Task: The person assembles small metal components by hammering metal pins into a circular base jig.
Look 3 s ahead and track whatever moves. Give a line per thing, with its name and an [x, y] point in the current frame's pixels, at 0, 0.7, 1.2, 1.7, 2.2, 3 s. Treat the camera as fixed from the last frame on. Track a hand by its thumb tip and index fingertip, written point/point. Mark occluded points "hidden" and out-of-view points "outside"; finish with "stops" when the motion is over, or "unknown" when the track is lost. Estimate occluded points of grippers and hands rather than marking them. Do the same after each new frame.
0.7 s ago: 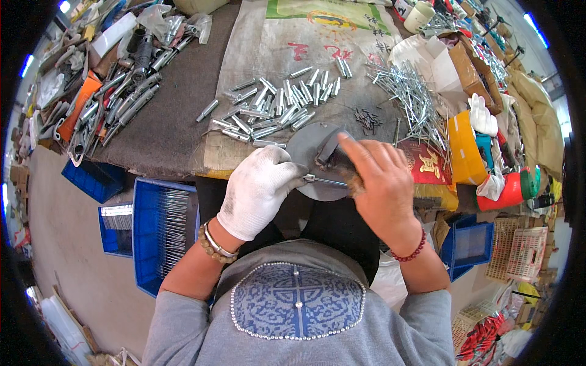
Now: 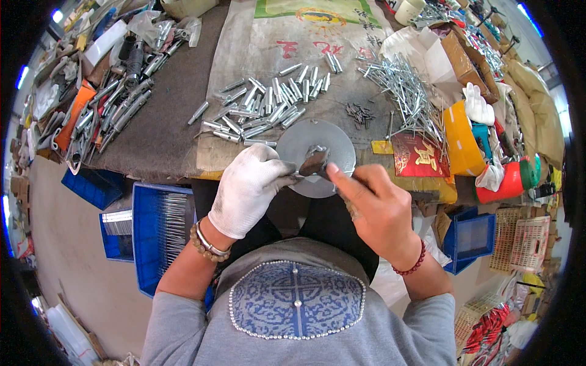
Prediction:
hammer with dark handle: [320, 166] [339, 150] stops
thin metal rod with cylindrical sleeve: [299, 175] [301, 185] [260, 184] [181, 227] hidden hidden
left hand: [286, 183]/[290, 169] [282, 192]/[279, 167] [257, 196]/[242, 166] [176, 224]/[169, 223] [167, 215]/[160, 220] [201, 113]/[195, 107]
right hand: [351, 196]/[329, 167] [321, 229]/[314, 214] [324, 217]/[318, 192] [328, 184]/[342, 146] [321, 192]/[337, 151] [379, 149]/[387, 116]

